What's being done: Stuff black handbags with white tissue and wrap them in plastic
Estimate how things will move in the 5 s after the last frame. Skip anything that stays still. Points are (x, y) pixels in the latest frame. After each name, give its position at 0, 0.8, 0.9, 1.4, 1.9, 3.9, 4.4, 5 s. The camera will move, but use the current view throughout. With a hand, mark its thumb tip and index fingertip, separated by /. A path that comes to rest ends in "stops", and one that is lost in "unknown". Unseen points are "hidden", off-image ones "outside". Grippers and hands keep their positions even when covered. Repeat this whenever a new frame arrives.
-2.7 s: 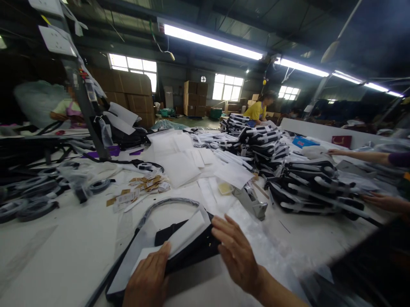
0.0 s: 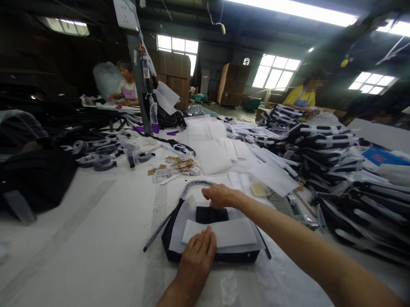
white foam tube: hidden hidden hidden hidden hidden (268, 154) (283, 131) outside
clear plastic strip: (218, 211) (228, 230) (228, 229) (232, 248) (242, 257) hidden hidden (241, 251)
left hand: (207, 248)/(215, 234) (207, 246)/(217, 232) (207, 245)/(220, 230) (208, 246)/(228, 236) (209, 248)/(228, 240) unknown
right hand: (213, 204)/(207, 200) (228, 238)/(224, 242) (227, 246)/(224, 252) outside/(239, 303) outside (272, 158)/(272, 159) (282, 139)/(286, 138) (274, 298)/(269, 302)

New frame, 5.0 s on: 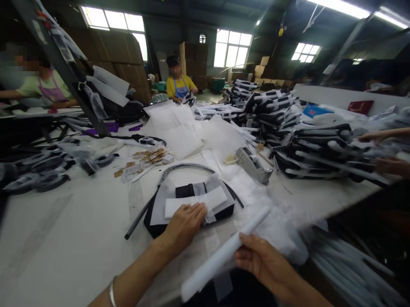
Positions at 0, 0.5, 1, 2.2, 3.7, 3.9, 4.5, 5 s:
white foam tube: (225, 253) (183, 234) (187, 228) stops
clear plastic strip: (205, 207) (204, 208) (200, 198) (203, 235) (198, 193) (201, 194) (209, 194) (199, 200)
left hand: (196, 217)/(207, 210) (197, 218)/(206, 207) (196, 220)/(205, 207) (200, 219)/(206, 213) stops
right hand: (239, 231)/(238, 235) (198, 222)/(194, 230) (206, 212)/(207, 216) (214, 235)/(209, 239) (203, 184)/(206, 183) (247, 154)/(248, 156) (264, 159)/(266, 164) (269, 180)/(275, 187)

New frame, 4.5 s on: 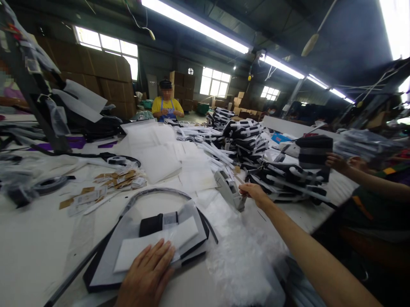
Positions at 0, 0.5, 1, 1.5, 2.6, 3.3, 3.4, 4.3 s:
black handbag with white padding: (152, 246) (151, 249) (149, 248) (148, 250) (149, 253) (146, 261) stops
clear plastic strip: (172, 236) (158, 246) (151, 243) (147, 242) (142, 292) stops
left hand: (170, 266)/(176, 250) (169, 267)/(176, 251) (167, 265)/(174, 252) (167, 267)/(175, 252) (142, 226)/(145, 225) (137, 266)/(150, 249) (118, 300)/(140, 271) outside/(129, 280)
right hand: (240, 186)/(242, 190) (245, 209)/(250, 216) (170, 242)/(168, 235) (167, 225)/(164, 210) (157, 238)/(151, 231) (156, 238)/(152, 229) (156, 239)/(152, 230) (132, 294)/(129, 264)

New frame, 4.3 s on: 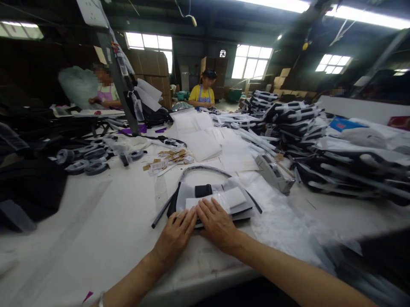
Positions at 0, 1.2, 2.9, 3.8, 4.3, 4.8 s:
black handbag with white padding: (209, 203) (203, 192) (217, 199) stops
white foam tube: (215, 219) (205, 197) (222, 216) stops
clear plastic strip: (221, 201) (216, 187) (230, 197) stops
clear plastic strip: hidden (274, 213) hidden (206, 195) (206, 204) (212, 232)
left hand: (188, 227)/(198, 215) (183, 209)/(184, 194) (201, 217)/(207, 208) (200, 216)/(206, 207) (199, 217)/(206, 204) (203, 219)/(209, 213)
right hand: (198, 226)/(195, 208) (259, 212)/(251, 197) unknown

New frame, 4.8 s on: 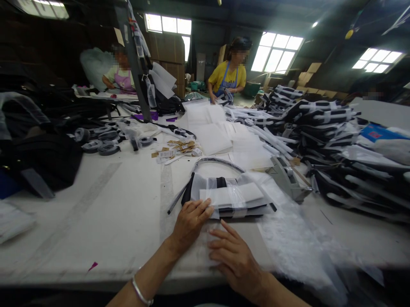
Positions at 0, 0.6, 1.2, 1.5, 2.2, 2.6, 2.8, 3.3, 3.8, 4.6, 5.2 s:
clear plastic strip: (214, 230) (214, 228) (212, 248) (208, 212) (208, 195) (214, 191) (215, 190) (217, 190) (213, 198) (203, 198) (206, 200)
left hand: (206, 216)/(213, 210) (205, 210)/(210, 204) (208, 213)/(212, 213) (205, 217)/(213, 213) (207, 203)/(210, 200) (218, 213)/(219, 205) (218, 214)/(219, 204) (218, 214)/(219, 204) (217, 214)/(220, 206) (215, 216)/(218, 206) (220, 221)/(216, 215)
right hand: (218, 258)/(210, 260) (219, 234)/(211, 227) (216, 261)/(208, 259) (210, 212)/(206, 214) (211, 192)/(212, 193) (243, 174)/(243, 175) (302, 170)/(300, 174) (301, 173)/(300, 176) (299, 201)/(309, 209) (211, 198)/(208, 190) unknown

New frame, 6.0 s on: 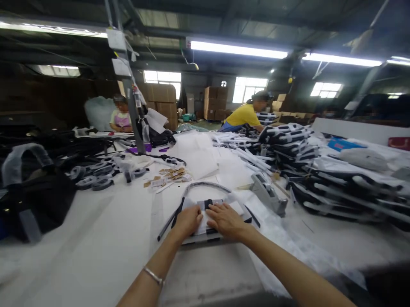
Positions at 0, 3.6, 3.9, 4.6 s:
black handbag with white padding: (210, 220) (208, 228) stops
white foam tube: (208, 238) hidden hidden (196, 252)
clear plastic strip: (222, 211) (210, 220) stops
clear plastic strip: (200, 217) (198, 229) stops
brown and white hang tag: hidden (125, 182) (135, 182) (169, 185)
left hand: (200, 214)/(199, 215) (123, 173)/(122, 173) unknown

